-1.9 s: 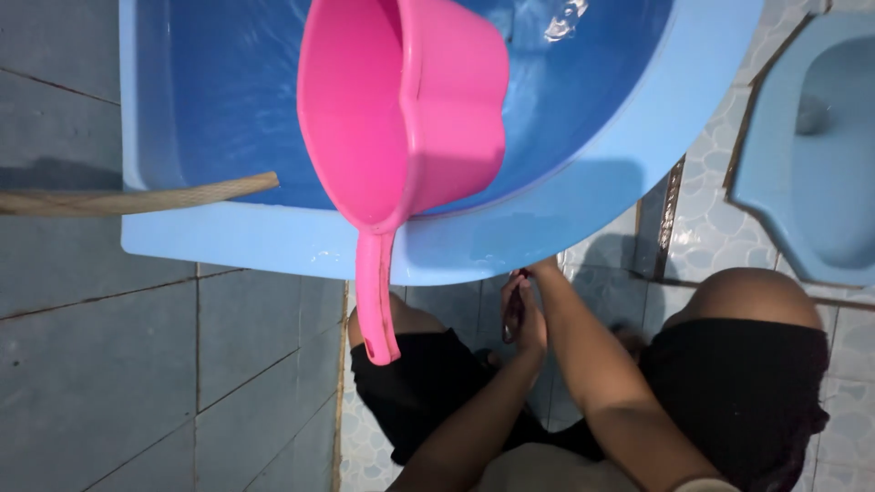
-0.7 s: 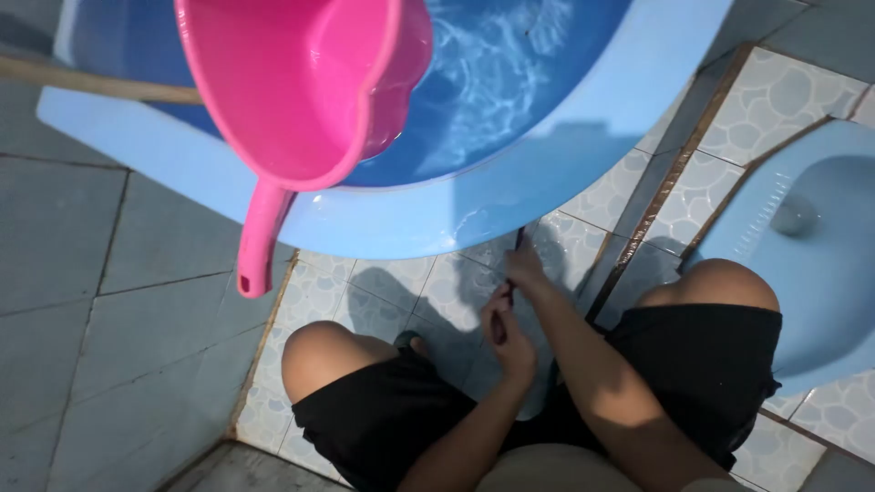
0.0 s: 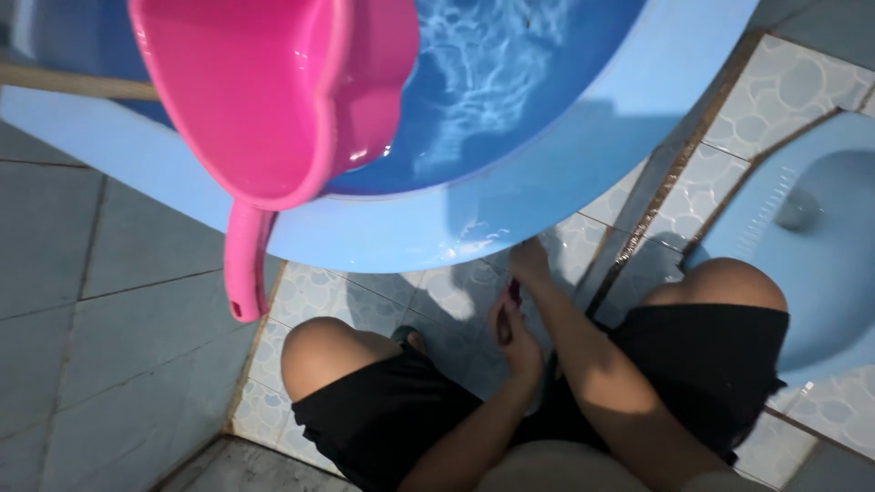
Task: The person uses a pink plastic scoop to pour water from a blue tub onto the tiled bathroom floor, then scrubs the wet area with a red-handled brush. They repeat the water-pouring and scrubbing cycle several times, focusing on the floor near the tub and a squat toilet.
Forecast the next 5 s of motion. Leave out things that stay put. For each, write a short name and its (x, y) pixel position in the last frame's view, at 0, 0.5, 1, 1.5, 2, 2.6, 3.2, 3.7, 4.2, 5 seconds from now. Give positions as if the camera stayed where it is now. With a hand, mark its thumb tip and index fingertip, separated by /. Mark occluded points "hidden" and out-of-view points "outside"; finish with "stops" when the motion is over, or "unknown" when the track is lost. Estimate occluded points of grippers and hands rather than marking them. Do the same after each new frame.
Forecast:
dark red long-handled scrub brush: (517, 284) (529, 258) (539, 252) (578, 214) (571, 237) (559, 251) (572, 241) (535, 233) stops
left hand: (507, 308)/(507, 297) (518, 265)/(526, 264) (526, 273)/(533, 270) (552, 249)/(558, 246) (565, 253)/(565, 246) (565, 254)/(561, 244) (576, 260)/(567, 250) (545, 254)/(536, 244) (535, 232)/(530, 225) (542, 226)/(540, 219)
right hand: (515, 250)/(522, 229) (519, 208)/(521, 196) (532, 215)/(541, 203) (567, 200)/(576, 193) (565, 189)/(576, 181) (562, 187)/(564, 173) (550, 203)/(554, 188) (521, 202)/(525, 188) (526, 184)/(531, 167) (505, 188)/(515, 165)

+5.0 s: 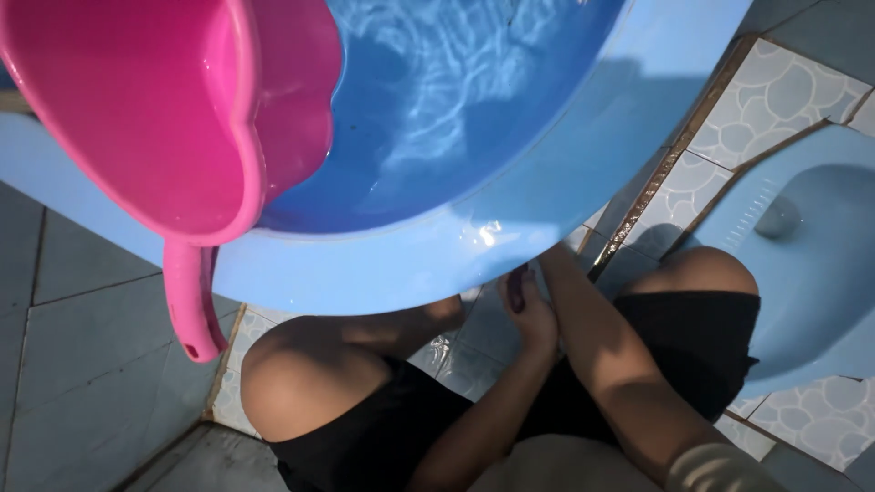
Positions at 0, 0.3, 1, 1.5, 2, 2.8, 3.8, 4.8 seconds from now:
dark red long-handled scrub brush: (520, 276) (493, 284) (418, 333) (421, 327) (354, 347) (418, 356) (347, 340) (316, 338)
left hand: (528, 268)/(526, 259) (491, 315)/(483, 303) (385, 398)/(394, 382) (364, 379)/(372, 375) (309, 401)/(321, 400) (360, 407)/(373, 406) (310, 408)/(325, 393) (287, 410)/(301, 394)
right hand: (490, 215)/(502, 189) (478, 244)/(484, 221) (416, 312)/(430, 291) (422, 314)/(439, 300) (366, 324)/(374, 308) (432, 339)/(440, 325) (355, 330)/(371, 305) (323, 325)/(341, 299)

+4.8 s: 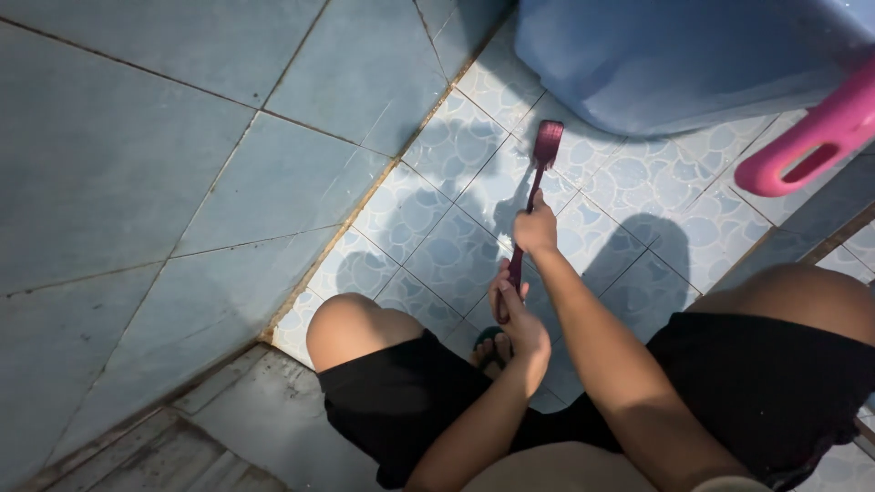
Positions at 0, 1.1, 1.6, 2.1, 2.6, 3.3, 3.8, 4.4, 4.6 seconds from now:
dark red long-handled scrub brush: (528, 216) (489, 163) (485, 161) (473, 152) (450, 130) (449, 146) (457, 155) (499, 148) (511, 155)
left hand: (500, 279)/(510, 269) (481, 230)/(482, 221) (477, 223)/(479, 216) (486, 217)/(480, 209) (411, 183)/(424, 173) (430, 203)/(444, 202) (443, 213)/(452, 213) (478, 217)/(492, 219) (494, 215)/(502, 210)
right hand: (524, 209)/(541, 189) (487, 157)/(497, 148) (480, 155)/(490, 145) (471, 150)/(474, 144) (454, 127)/(458, 123) (455, 143)/(460, 130) (464, 156)/(470, 141) (496, 150)/(501, 136) (508, 158)/(516, 153)

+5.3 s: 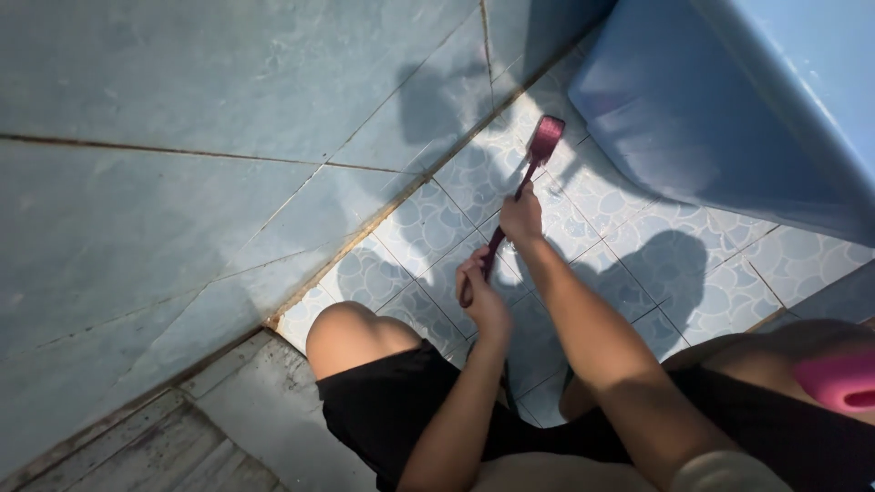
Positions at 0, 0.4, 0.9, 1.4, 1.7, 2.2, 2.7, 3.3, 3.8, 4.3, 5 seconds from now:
dark red long-handled scrub brush: (511, 209) (507, 222) (502, 215) (483, 214) (506, 218) (536, 246) (549, 248) (514, 282) hidden hidden hidden
pink heart-shaped water scoop: (845, 381) (845, 381) (845, 381) (845, 381) (845, 381) (845, 381) (845, 381) (845, 381) (845, 381) (845, 381) outside
left hand: (471, 267)/(485, 266) (468, 277)/(481, 279) (469, 269)/(478, 270) (464, 279)/(471, 278) (479, 285)/(485, 279) (489, 291)/(502, 288) (494, 276)/(504, 279) (521, 355)/(495, 347) unknown
right hand: (514, 200)/(522, 191) (506, 209)/(510, 199) (499, 201)/(501, 190) (490, 207)/(491, 195) (499, 206)/(501, 198) (525, 229)/(526, 222) (546, 237)/(552, 228) (523, 261)/(508, 267) unknown

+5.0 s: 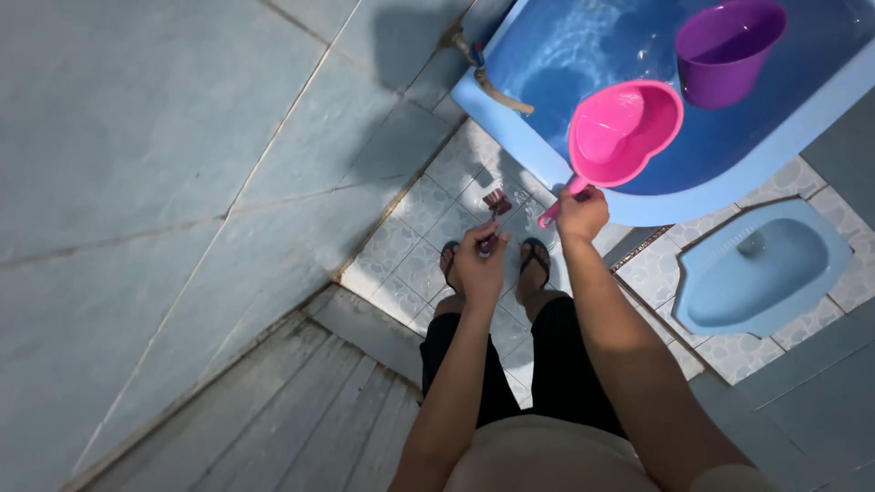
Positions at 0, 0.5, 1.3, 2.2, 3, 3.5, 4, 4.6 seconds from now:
dark red long-handled scrub brush: (492, 223) (479, 193) (434, 241) (401, 289) (420, 294) (408, 297) (409, 300) (461, 243)
pink heart-shaped water scoop: (622, 135) (618, 122) (558, 187) (500, 252) (502, 246) (515, 235) (552, 226) (643, 158)
left hand: (506, 237)/(494, 232) (479, 211)/(472, 209) (439, 265)/(425, 271) (399, 321)/(390, 321) (417, 318)/(411, 320) (415, 319)/(408, 322) (413, 319)/(408, 324) (453, 274)/(446, 277)
right hand: (564, 188)/(581, 189) (582, 168)/(596, 165) (557, 256)/(557, 267) (483, 312)/(492, 313) (482, 307)/(492, 307) (489, 303)/(496, 307) (524, 308)/(535, 306) (594, 225)/(603, 230)

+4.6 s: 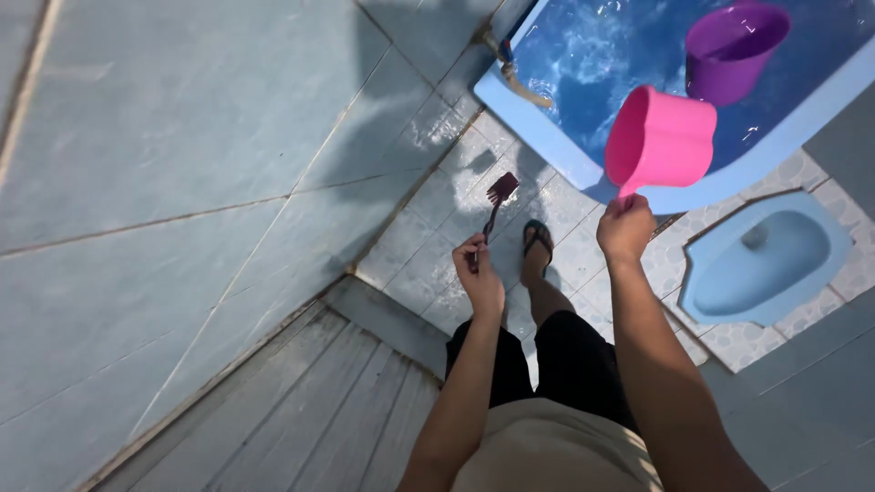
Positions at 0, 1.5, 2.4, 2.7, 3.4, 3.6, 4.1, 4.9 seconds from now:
dark red long-handled scrub brush: (491, 219) (431, 276) (462, 280) (456, 278) (499, 246) (525, 226) (616, 249) outside
pink heart-shaped water scoop: (658, 141) (498, 250) (542, 252) (555, 250) (619, 150) (639, 133) stops
left hand: (483, 248)/(476, 250) (421, 302)/(412, 303) (456, 302)/(452, 298) (459, 299)/(458, 291) (491, 270)/(492, 262) (515, 253)/(515, 246) (617, 276)/(606, 266) outside
right hand: (615, 200)/(623, 205) (501, 307)/(509, 301) (530, 310)/(540, 305) (541, 307)/(549, 303) (621, 222)/(611, 233) (632, 202)/(624, 206) (635, 269)/(650, 247) outside

